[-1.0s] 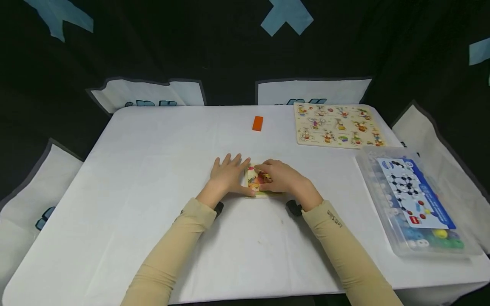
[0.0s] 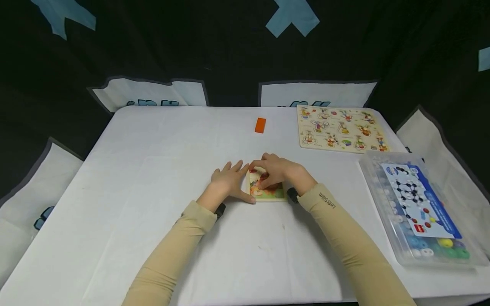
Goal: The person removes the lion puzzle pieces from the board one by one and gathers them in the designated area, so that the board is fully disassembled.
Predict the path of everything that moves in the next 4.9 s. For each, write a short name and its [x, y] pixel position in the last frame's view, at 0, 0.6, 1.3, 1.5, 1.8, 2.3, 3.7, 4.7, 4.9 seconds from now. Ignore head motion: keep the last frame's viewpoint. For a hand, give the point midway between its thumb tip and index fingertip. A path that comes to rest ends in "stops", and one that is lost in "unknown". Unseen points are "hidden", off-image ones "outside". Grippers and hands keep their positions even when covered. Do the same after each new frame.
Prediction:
cream puzzle piece with pink logo: [256, 173] [257, 171] [255, 171] [255, 171] [255, 171] [256, 170] [258, 170] [267, 164] [275, 163]
right hand: [248, 178] [249, 178] [249, 177] [250, 178] [250, 177] [248, 174] [252, 171] [261, 167] [269, 167]

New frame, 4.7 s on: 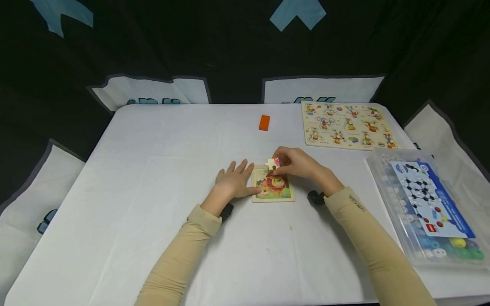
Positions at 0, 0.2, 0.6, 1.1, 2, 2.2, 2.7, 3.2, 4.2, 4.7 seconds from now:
cream puzzle piece with pink logo: [273, 163] [281, 162] [299, 166] [306, 169] hidden hidden hidden hidden hidden [304, 171]
puzzle piece with lion's upper mane: hidden [273, 174] [273, 174] [273, 174] [273, 174] [273, 174] [272, 173] [272, 170] [282, 167] [311, 165]
right hand: [266, 167] [275, 166] [291, 168] [299, 170] [262, 171] [260, 175] [260, 176] [262, 173] [275, 168] [304, 166]

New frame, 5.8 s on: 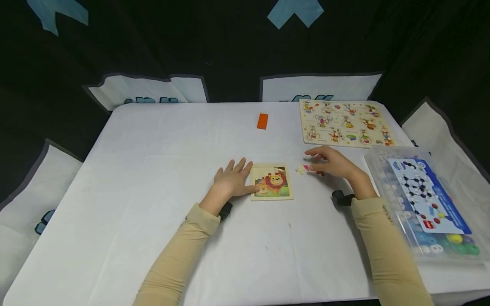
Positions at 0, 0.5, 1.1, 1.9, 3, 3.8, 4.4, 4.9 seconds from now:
corner puzzle piece with mane and dark leaves: [282, 172] [282, 172] [282, 170] [282, 170] [284, 171] [289, 171] [322, 165] [335, 168]
right hand: [300, 161] [274, 168] [273, 172] [274, 173] [278, 172] [283, 169] [314, 165] [329, 168]

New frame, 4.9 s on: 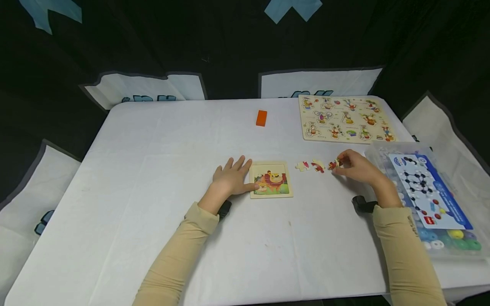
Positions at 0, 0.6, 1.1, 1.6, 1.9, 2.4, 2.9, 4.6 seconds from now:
right hand: [329, 165] [301, 159] [257, 177] [257, 179] [257, 179] [256, 176] [264, 175] [273, 174]

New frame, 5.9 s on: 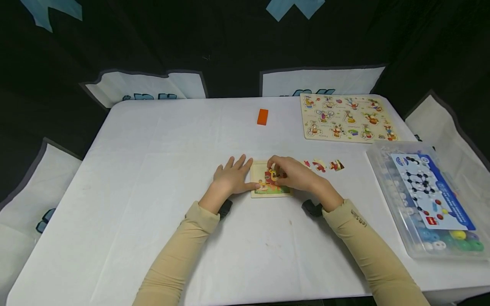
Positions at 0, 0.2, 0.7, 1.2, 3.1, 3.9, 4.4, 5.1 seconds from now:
puzzle piece with lion's face: [273, 174] [273, 174] [283, 174] [310, 172] hidden hidden hidden hidden
right hand: [265, 176] [265, 176] [278, 173] [303, 171] [285, 175] [280, 180] stops

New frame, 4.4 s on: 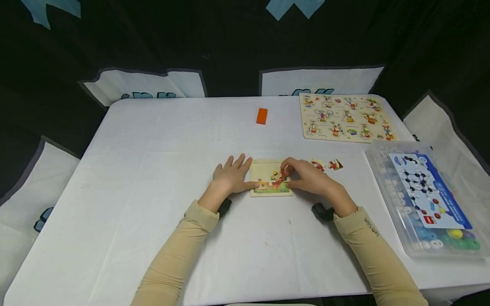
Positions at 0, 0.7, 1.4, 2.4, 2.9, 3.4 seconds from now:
puzzle piece with lion's cheek and mane: [281, 175] [281, 175] [288, 174] [336, 178] stops
right hand: [277, 177] [277, 176] [286, 175] [335, 181] [329, 181] [279, 181]

